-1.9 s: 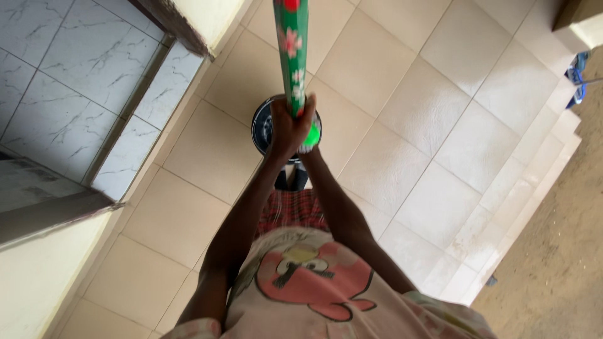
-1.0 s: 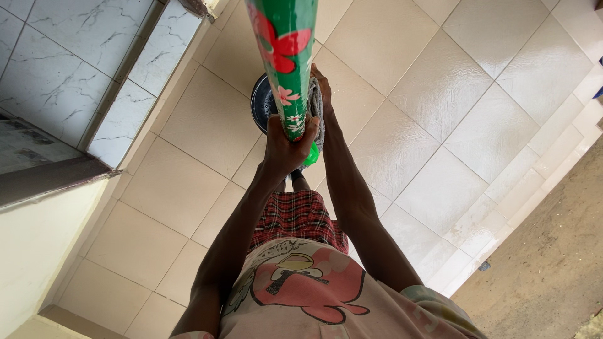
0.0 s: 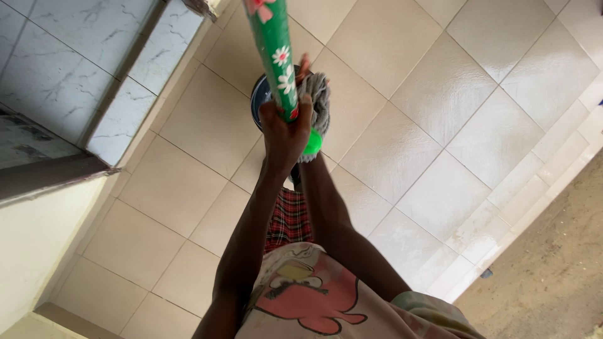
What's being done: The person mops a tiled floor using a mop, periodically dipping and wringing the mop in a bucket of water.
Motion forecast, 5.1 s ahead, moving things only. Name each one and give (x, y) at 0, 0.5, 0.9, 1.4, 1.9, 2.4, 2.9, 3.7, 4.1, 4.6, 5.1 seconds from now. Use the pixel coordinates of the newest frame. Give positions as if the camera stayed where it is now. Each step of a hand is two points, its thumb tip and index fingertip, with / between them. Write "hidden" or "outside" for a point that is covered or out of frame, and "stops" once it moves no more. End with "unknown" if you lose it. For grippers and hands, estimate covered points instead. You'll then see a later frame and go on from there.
green floral-handled string mop: (286, 89) (291, 113) (316, 109) (324, 110) (287, 128) (322, 126) (341, 125) (287, 97) (282, 115) (308, 135) (339, 131)
left hand: (309, 96)/(307, 107) (304, 129)/(293, 145) (315, 136)/(298, 149) (327, 133)/(312, 146) (304, 157)/(295, 162) (322, 152)/(308, 162) (328, 149)/(309, 156) (298, 127)/(288, 140) (292, 148)/(281, 160) (306, 163)/(288, 172) (326, 165)/(306, 171)
right hand: (320, 73)/(312, 65) (294, 69)/(294, 53) (296, 78)/(292, 68) (311, 85)/(305, 77) (305, 92)/(296, 85) (284, 76)/(283, 62) (296, 89)/(302, 86) (317, 84)/(308, 79) (302, 117)/(283, 109) (294, 75)/(294, 68) (293, 101)/(296, 93)

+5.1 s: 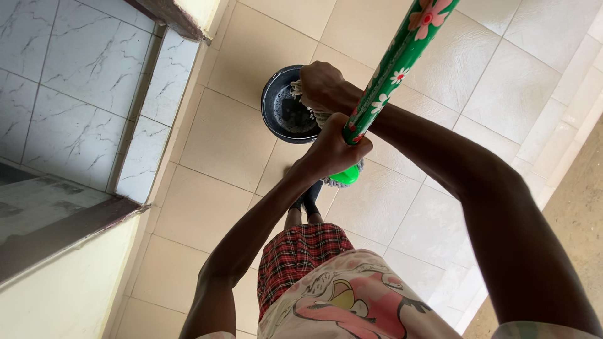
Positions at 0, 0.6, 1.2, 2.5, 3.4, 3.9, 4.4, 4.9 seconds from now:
green floral-handled string mop: (367, 111) (382, 117) (360, 124) (292, 135) (255, 213) (243, 236) (311, 275) (374, 227)
black plastic bucket: (297, 105) (297, 105) (297, 105) (291, 114) (240, 222) (227, 242) (234, 239) (234, 239)
left hand: (367, 143)/(348, 153) (369, 140)/(348, 147) (352, 142)/(338, 151) (291, 164)/(290, 171) (254, 255)/(247, 252) (241, 278)/(235, 275) (287, 293)/(282, 295) (352, 215)/(348, 208)
right hand: (311, 95)/(313, 87) (293, 85)/(308, 88) (310, 71)/(312, 89) (294, 117)/(300, 122) (248, 228)/(255, 231) (235, 252)/(233, 249) (309, 265)/(308, 267) (414, 241)/(407, 245)

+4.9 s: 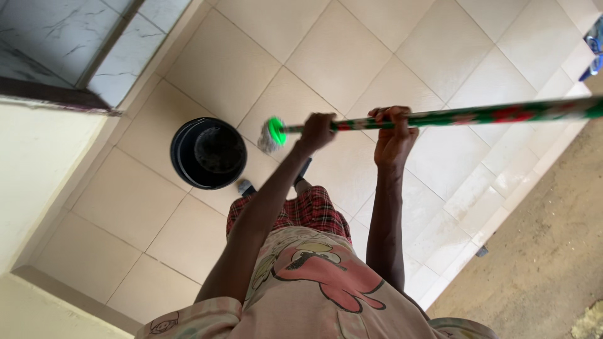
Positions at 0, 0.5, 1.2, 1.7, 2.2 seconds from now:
green floral-handled string mop: (358, 124) (388, 118) (332, 131) (322, 188) (348, 118)
left hand: (337, 129)/(334, 122) (373, 131)/(380, 100) (327, 116)/(319, 116) (318, 180)/(308, 177) (343, 113)/(348, 100)
right hand: (398, 110)/(389, 117) (410, 122)/(411, 114) (348, 171)/(357, 188) (350, 260)/(371, 274) (330, 156)/(343, 165)

